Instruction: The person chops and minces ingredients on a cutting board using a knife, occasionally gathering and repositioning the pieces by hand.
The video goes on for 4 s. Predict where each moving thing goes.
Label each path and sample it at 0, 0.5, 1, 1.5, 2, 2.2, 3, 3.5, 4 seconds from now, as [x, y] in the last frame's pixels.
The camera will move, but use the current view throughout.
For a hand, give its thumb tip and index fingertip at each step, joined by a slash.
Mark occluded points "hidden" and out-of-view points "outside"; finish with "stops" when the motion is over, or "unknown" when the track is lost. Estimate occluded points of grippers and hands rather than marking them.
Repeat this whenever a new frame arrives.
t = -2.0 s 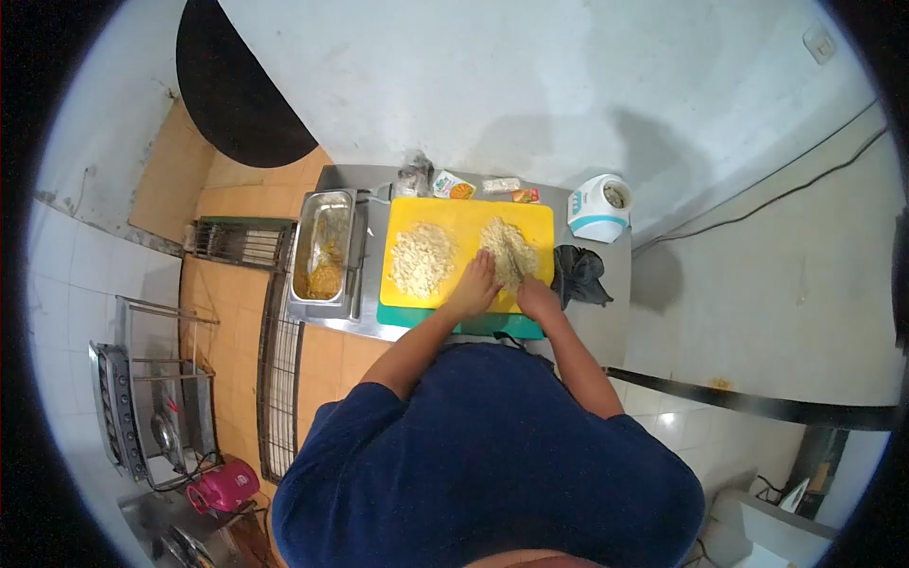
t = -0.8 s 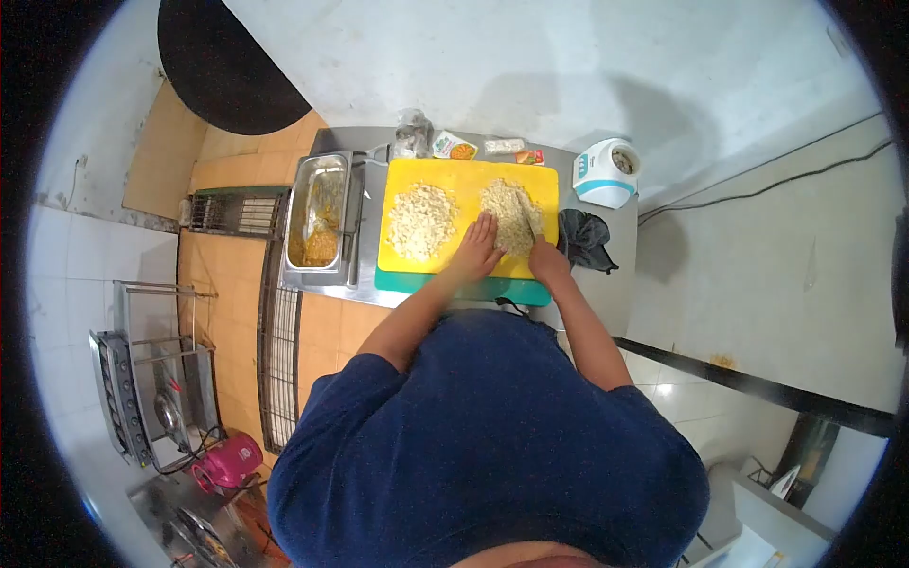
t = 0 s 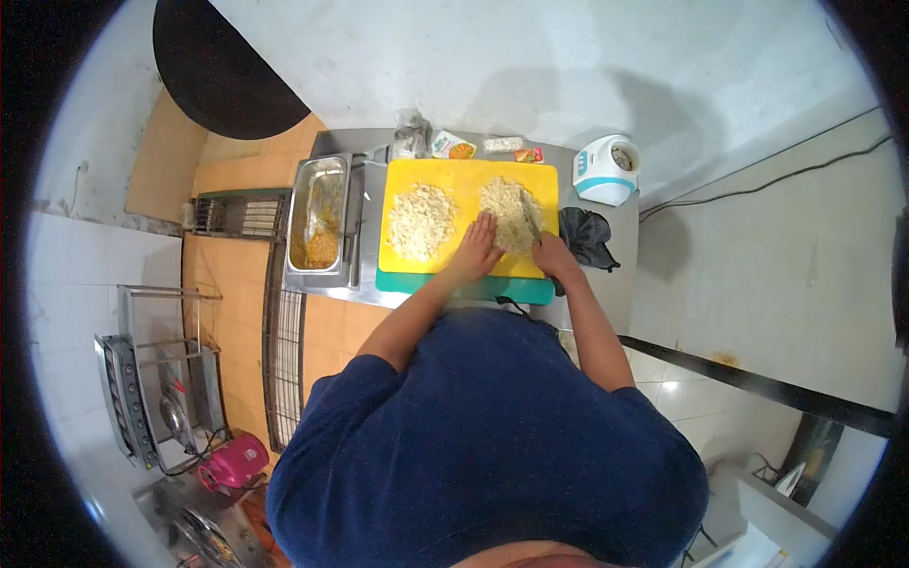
right hand: [536, 241]/[540, 243] [536, 242]/[540, 242] [514, 251]/[514, 246] [521, 265]/[524, 245] [530, 264]/[541, 258] [534, 255]/[544, 247] [539, 266]/[544, 241] [542, 256]/[548, 255] [538, 249]/[546, 251]

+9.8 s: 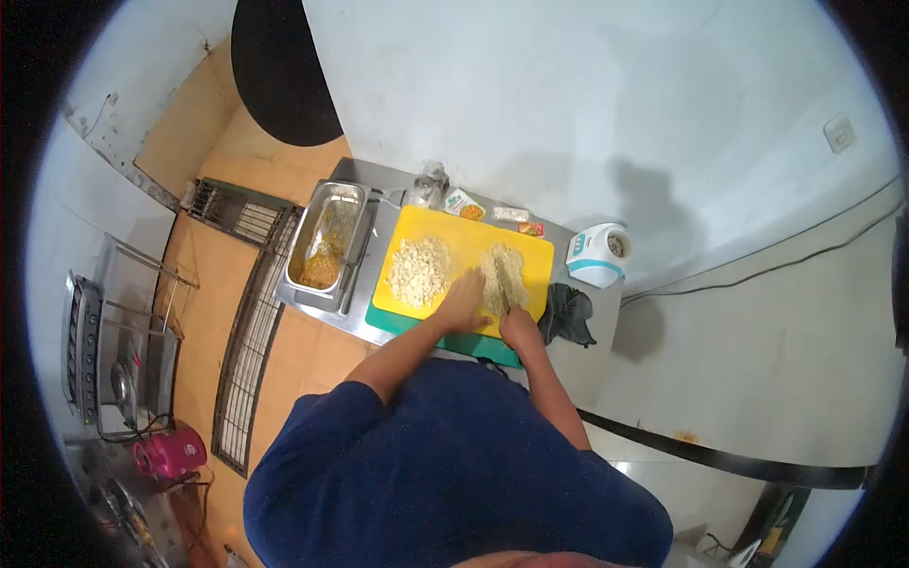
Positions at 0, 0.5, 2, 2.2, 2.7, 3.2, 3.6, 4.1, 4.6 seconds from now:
kitchen knife with black handle: [506, 298] [514, 295] [525, 287] [521, 292] [519, 301] [512, 299] stops
right hand: [505, 313]/[511, 317] [515, 313]/[522, 310] [532, 300]/[538, 302] [525, 311]/[530, 309] [522, 324]/[530, 313] [510, 318]/[521, 312] stops

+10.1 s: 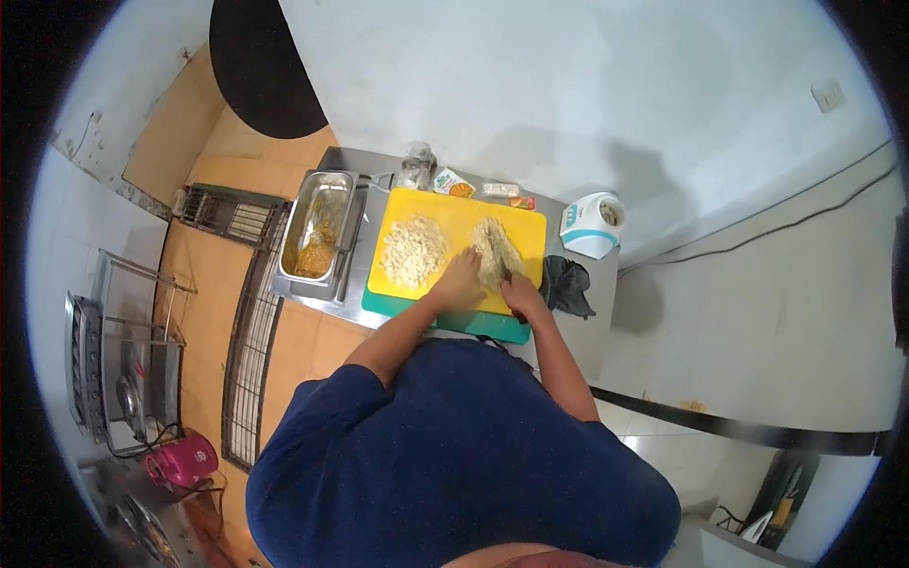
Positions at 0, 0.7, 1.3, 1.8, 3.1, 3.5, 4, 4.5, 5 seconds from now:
kitchen knife with black handle: [504, 268] [510, 267] [513, 283] [506, 278] [524, 281] [525, 271] [503, 277] [520, 263] [514, 274]
left hand: [485, 296]/[481, 254] [486, 293]/[510, 261] [478, 260]/[482, 212] [496, 276]/[509, 254] [488, 263]/[496, 246] [462, 229]/[473, 218] [428, 236]/[487, 234] [421, 237]/[485, 242] [408, 232]/[465, 232]
right hand: [504, 279]/[509, 279] [508, 281]/[508, 294] [518, 296]/[516, 312] [515, 291]/[532, 291] [533, 308]/[549, 300] [529, 302]/[545, 294] [509, 305]/[525, 296] [521, 292]/[537, 286] [516, 302]/[533, 294]

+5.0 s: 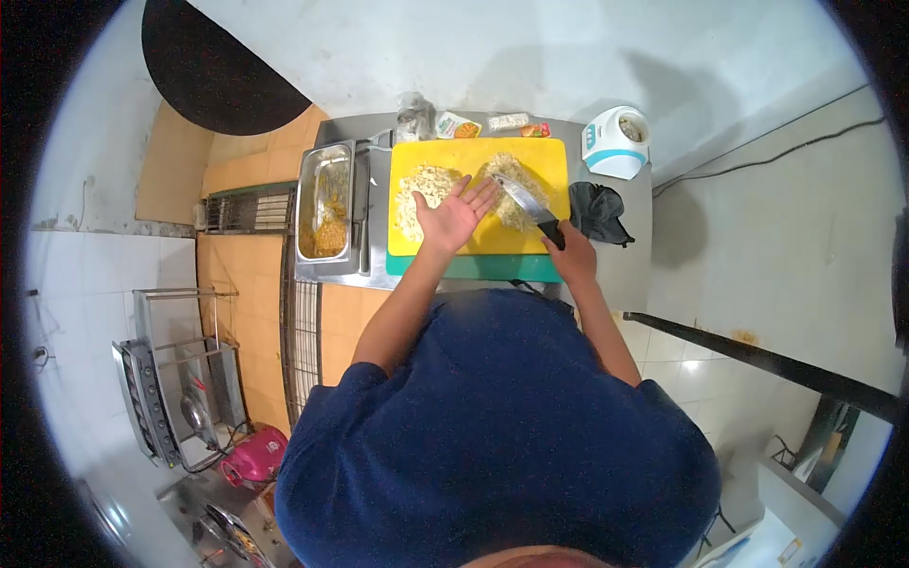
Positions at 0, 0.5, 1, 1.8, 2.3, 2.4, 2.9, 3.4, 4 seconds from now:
kitchen knife with black handle: [537, 210] [550, 194] [557, 166] [539, 176] [547, 204] [547, 210] [559, 208] [573, 184] [571, 202]
left hand: [412, 189]/[473, 175] [416, 184]/[461, 169] [459, 143]/[474, 141] [499, 169]/[494, 151] [499, 186]/[504, 171] [500, 193]/[502, 177] [491, 190]/[491, 164] [488, 199]/[477, 175] [485, 201]/[476, 178]
right hand: [544, 240]/[561, 228] [557, 218]/[568, 214] [567, 175]/[581, 181] [551, 181]/[568, 185] [558, 217]/[571, 217] [556, 224]/[569, 224] [570, 224]/[580, 228] [585, 200]/[597, 207] [577, 215]/[587, 222]

